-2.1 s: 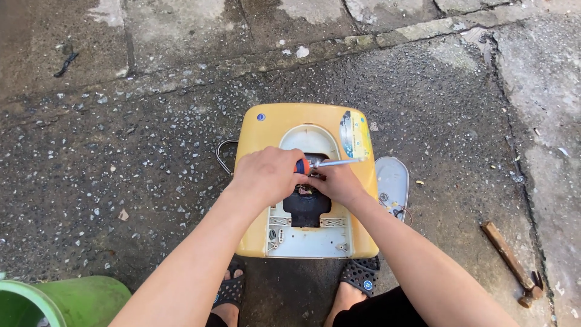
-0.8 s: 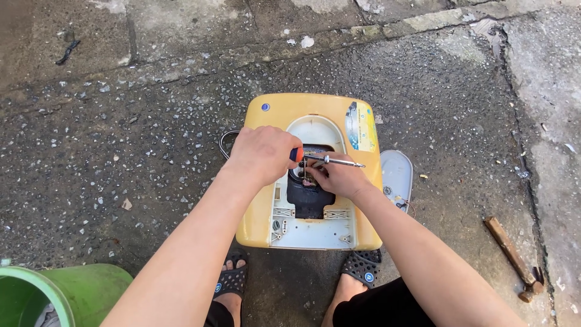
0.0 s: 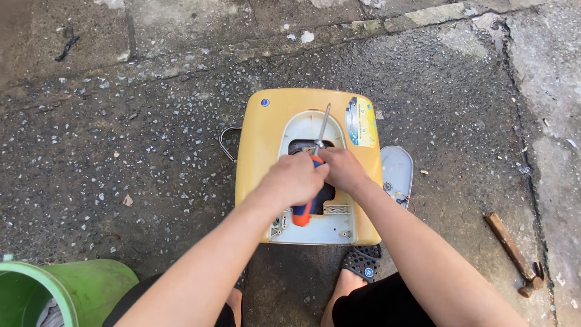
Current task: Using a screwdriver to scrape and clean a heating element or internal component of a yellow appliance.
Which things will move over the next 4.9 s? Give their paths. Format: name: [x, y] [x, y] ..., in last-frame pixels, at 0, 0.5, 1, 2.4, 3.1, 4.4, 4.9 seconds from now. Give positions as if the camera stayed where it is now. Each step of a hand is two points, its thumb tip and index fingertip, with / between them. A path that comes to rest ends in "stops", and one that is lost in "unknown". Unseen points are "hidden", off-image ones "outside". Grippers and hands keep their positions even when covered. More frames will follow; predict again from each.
orange and blue screwdriver: [315, 162] [310, 146] [313, 154] [308, 154] [303, 155] [317, 160] [310, 154]
small metal wrench: [318, 147] [316, 152] [319, 159] [320, 157] [316, 159] [324, 142] [320, 153]
left hand: [326, 170]/[310, 173] [304, 157]/[297, 146] [306, 166]/[304, 153] [303, 166]/[300, 149] [297, 169]/[292, 150] [330, 167]/[307, 164] [303, 163]/[292, 156]
right hand: [317, 165]/[323, 163] [309, 165]/[316, 163] [306, 169]/[318, 164] [313, 166]/[316, 161] [312, 168]/[312, 165] [317, 164]/[313, 161] [311, 163]/[309, 159]

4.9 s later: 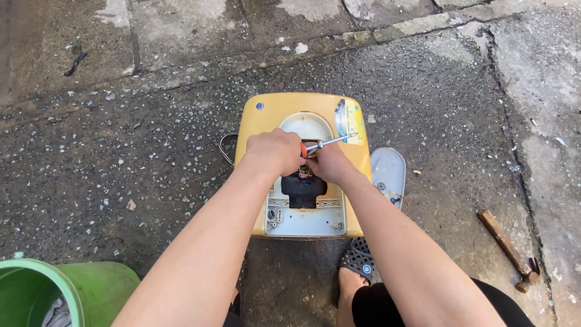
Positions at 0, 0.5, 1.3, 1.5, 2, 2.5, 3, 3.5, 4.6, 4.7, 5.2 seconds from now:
orange and blue screwdriver: [304, 151] [309, 148] [301, 141] [302, 139] [297, 142] [306, 137] [305, 106] [303, 106] [295, 139] [293, 138] [291, 144]
small metal wrench: [315, 152] [312, 135] [312, 146] [310, 144] [305, 150] [315, 136] [313, 94] [312, 91] [308, 150] stops
left hand: [298, 158]/[288, 153] [321, 154]/[304, 159] [299, 150]/[290, 146] [301, 147]/[293, 141] [290, 151]/[286, 144] [309, 144]/[302, 147] [315, 106]/[315, 114] [314, 105]/[313, 112] [301, 147]/[303, 139] [300, 148]/[299, 141] [300, 157]/[302, 148]

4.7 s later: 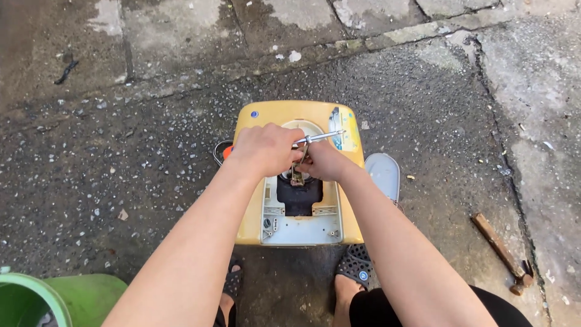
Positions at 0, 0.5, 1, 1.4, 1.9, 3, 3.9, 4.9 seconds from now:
left hand: [296, 153]/[295, 146] [297, 162]/[298, 153] [299, 151]/[300, 146] [304, 154]/[293, 154] [292, 158]/[286, 155] [291, 151]/[287, 148] [304, 155]/[308, 148] [286, 153]/[290, 147]

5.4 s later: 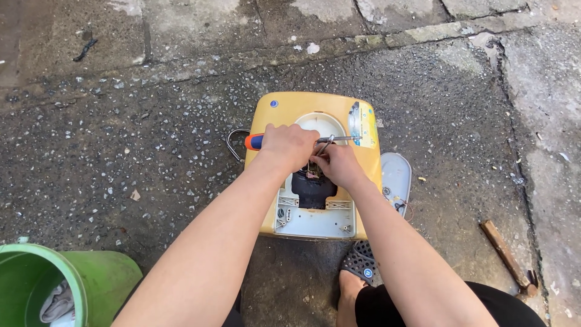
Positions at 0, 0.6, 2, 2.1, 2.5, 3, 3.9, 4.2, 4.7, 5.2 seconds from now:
orange and blue screwdriver: [302, 141] [309, 150] [300, 168] [304, 177] [298, 143] [300, 140] [301, 144] [299, 139] [297, 142] [313, 139]
left hand: [303, 147]/[309, 146] [312, 160]/[306, 156] [297, 176]/[293, 178] [309, 182]/[301, 183] [307, 152]/[305, 147] [303, 144]/[302, 148] [302, 152]/[302, 150] [296, 140]/[298, 147] [294, 146]/[297, 152] [320, 149]/[313, 145]
right hand: [317, 158]/[317, 155] [317, 156]/[319, 158] [311, 164]/[315, 163] [315, 164]/[313, 163] [317, 158]/[316, 154] [314, 162]/[316, 159] [316, 159]/[315, 156] [311, 160]/[313, 156] [312, 170]/[318, 163] [322, 152]/[330, 158]

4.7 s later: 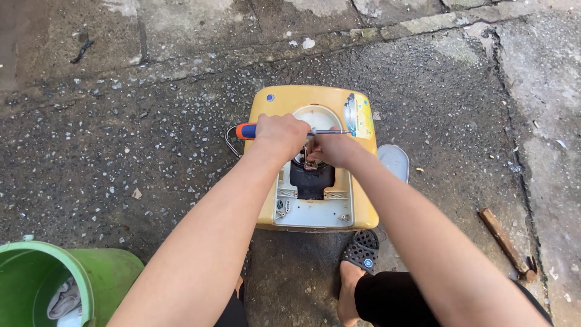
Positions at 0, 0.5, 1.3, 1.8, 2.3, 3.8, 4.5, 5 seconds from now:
orange and blue screwdriver: [293, 132] [309, 128] [302, 130] [299, 134] [302, 141] [300, 126] [304, 134] [297, 137]
left hand: [291, 136]/[294, 142] [317, 138]/[310, 134] [319, 137]/[322, 129] [316, 141]/[320, 134] [317, 138]/[309, 144] [315, 133]/[317, 124] [321, 139]/[315, 136] [322, 136]/[304, 139]
right hand: [310, 161]/[316, 154] [319, 143]/[328, 148] [304, 151]/[314, 146] [308, 151]/[317, 151] [311, 152]/[318, 154] [303, 149]/[309, 150] [313, 151]/[317, 153] [310, 150]/[315, 152]

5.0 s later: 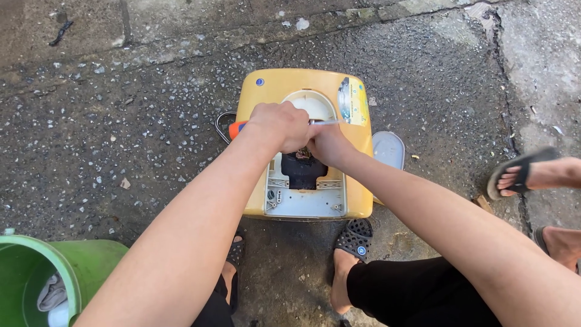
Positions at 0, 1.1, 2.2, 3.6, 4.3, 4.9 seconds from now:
orange and blue screwdriver: [290, 126] [297, 141] [297, 130] [298, 125] [310, 138] [297, 110]
left hand: [316, 126]/[298, 128] [307, 138]/[301, 141] [304, 139]/[300, 136] [301, 133]/[297, 135] [325, 127]/[317, 138] [293, 120]/[304, 113]

